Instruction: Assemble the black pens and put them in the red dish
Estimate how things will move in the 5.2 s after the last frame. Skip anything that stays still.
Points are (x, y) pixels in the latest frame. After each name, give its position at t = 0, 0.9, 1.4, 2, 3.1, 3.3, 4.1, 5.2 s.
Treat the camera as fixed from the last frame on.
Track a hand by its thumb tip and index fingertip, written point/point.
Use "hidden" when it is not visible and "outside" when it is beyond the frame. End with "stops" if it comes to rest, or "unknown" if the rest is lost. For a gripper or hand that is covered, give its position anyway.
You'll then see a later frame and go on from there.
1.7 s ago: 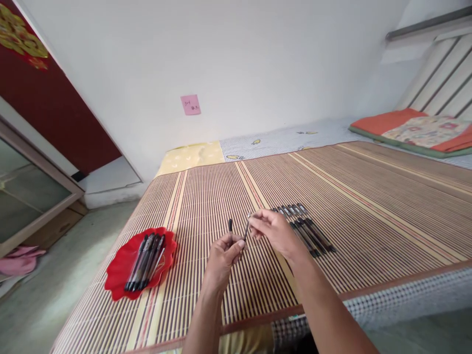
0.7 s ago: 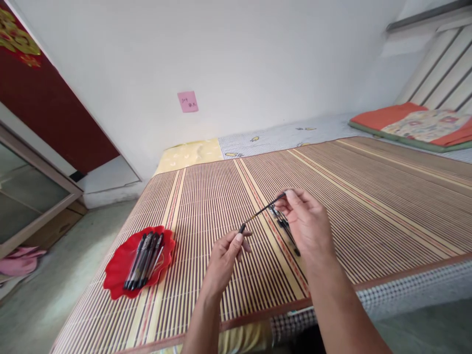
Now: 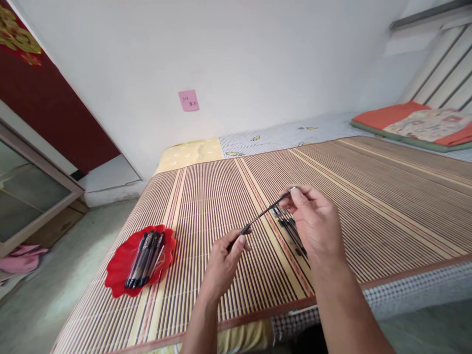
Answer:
black pen (barrel): (238, 237) (240, 239) (246, 237) (245, 246) (254, 236) (256, 238) (257, 237) (242, 227)
left hand: (245, 234)/(254, 236) (249, 238)/(254, 234) (249, 237)/(258, 230) (246, 238)/(255, 238) (256, 240)/(266, 241) (259, 241)/(268, 241) (258, 241)/(269, 241) (249, 236)/(254, 232)
right hand: (291, 189)/(289, 189) (295, 190)/(291, 188) (263, 204)/(252, 208) (243, 216)/(241, 227) (258, 209)/(251, 209) (257, 212)/(256, 214) (265, 207)/(256, 208) (273, 202)/(264, 201)

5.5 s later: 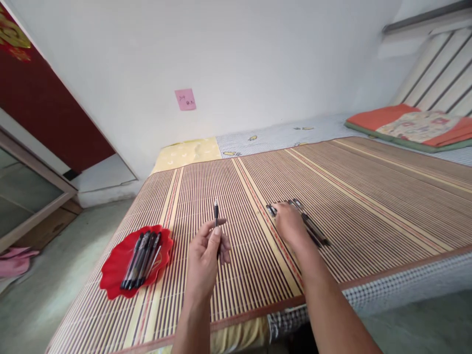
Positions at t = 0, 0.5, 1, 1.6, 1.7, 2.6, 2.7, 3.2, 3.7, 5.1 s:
black pen (barrel): (217, 223) (218, 224) (229, 225) (239, 231) (241, 227) (193, 232) (153, 243) (136, 253) hidden hidden
black pen cap: (270, 210) (262, 214) (254, 216) (256, 202) (252, 207) hidden hidden hidden hidden hidden
left hand: (220, 226)/(224, 222) (221, 226)/(226, 223) (229, 228)/(236, 227) (241, 233)/(247, 234) (242, 234)/(247, 235) (191, 245)/(190, 252) (159, 251)/(156, 257) (135, 257)/(134, 258) (119, 252)/(121, 250) (196, 228)/(198, 227)
right hand: (281, 212)/(272, 207) (269, 214)/(264, 210) (257, 220)/(253, 213) (258, 202)/(255, 199) (253, 208)/(249, 204) (262, 204)/(260, 205) (261, 206)/(260, 206) (262, 209)/(260, 209) (283, 197)/(279, 198) (281, 241)/(285, 246)

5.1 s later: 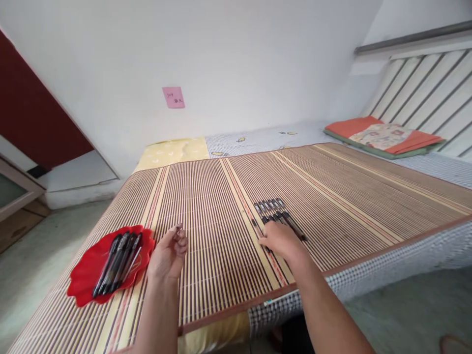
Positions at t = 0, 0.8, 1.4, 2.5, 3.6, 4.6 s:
black pen (barrel): (260, 235) (201, 227) (207, 225) (217, 231) (225, 237) (225, 236)
thin black pen refill: hidden hidden (262, 235) (233, 228) (247, 217) hidden
left hand: (180, 228)/(182, 227) (208, 228)/(211, 233) (212, 231)/(213, 234) (232, 245)/(227, 248) (228, 238)/(229, 253) (225, 235)/(240, 248)
right hand: (264, 239)/(268, 243) (275, 228)/(272, 235) (262, 237)/(263, 239) (236, 210)/(234, 213) (263, 198)/(259, 197) (235, 216)/(228, 214)

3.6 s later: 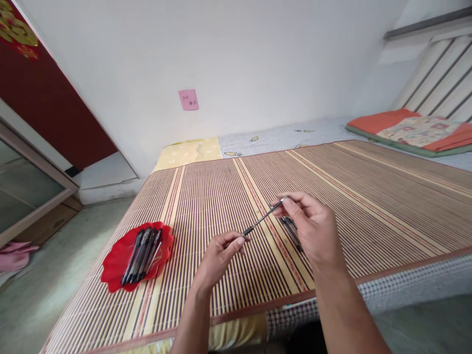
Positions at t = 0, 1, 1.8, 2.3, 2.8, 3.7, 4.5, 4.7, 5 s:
black pen (barrel): (242, 236) (242, 234) (244, 237) (244, 251) (244, 250) (244, 250) (215, 231) (196, 224) (199, 225)
left hand: (245, 237)/(245, 252) (242, 234)/(257, 248) (243, 235)/(258, 251) (257, 253)/(249, 261) (257, 254)/(246, 259) (259, 254)/(245, 257) (220, 231)/(221, 234) (203, 221)/(201, 222) (205, 223)/(201, 226)
right hand: (282, 198)/(278, 197) (252, 216)/(245, 214) (252, 220)/(250, 221) (246, 219)/(245, 224) (250, 215)/(245, 221) (248, 216)/(246, 221) (231, 219)/(221, 228) (225, 236)/(223, 242) (271, 212)/(265, 211)

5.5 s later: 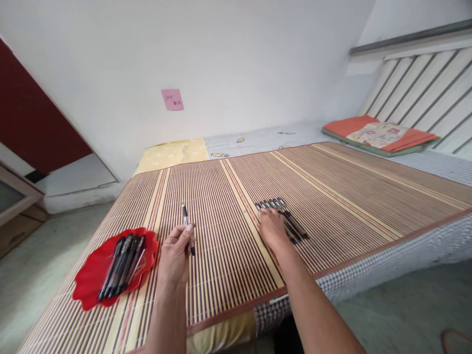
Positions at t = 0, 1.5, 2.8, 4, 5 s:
black pen (barrel): (188, 228) (224, 234) (227, 229) (113, 269) hidden
black pen cap: (259, 207) (247, 214) (236, 216) hidden hidden
left hand: (195, 226)/(193, 228) (224, 238)/(228, 241) (230, 234)/(229, 240) (107, 263)/(103, 272) (196, 227)/(197, 231)
right hand: (263, 218)/(255, 216) (243, 220)/(240, 214) (231, 219)/(227, 222) (235, 214)/(233, 215) (280, 220)/(278, 226)

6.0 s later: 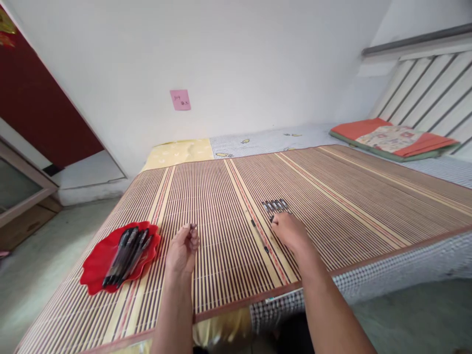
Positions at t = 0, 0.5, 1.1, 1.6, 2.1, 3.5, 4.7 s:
black pen (barrel): (260, 236) (260, 236) (260, 236) (260, 236) (237, 237) (202, 227) (221, 228)
thin black pen refill: hidden hidden hidden hidden hidden (223, 219) (253, 203)
left hand: (192, 224)/(194, 227) (192, 224)/(194, 227) (191, 224)/(193, 227) (192, 223)/(194, 227) (198, 223)/(200, 229) (225, 232)/(221, 238) (227, 234)/(233, 236)
right hand: (275, 226)/(273, 231) (276, 228)/(275, 231) (279, 225)/(277, 230) (274, 231)/(275, 234) (240, 235)/(240, 236) (228, 213)/(229, 215) (271, 190)/(268, 191)

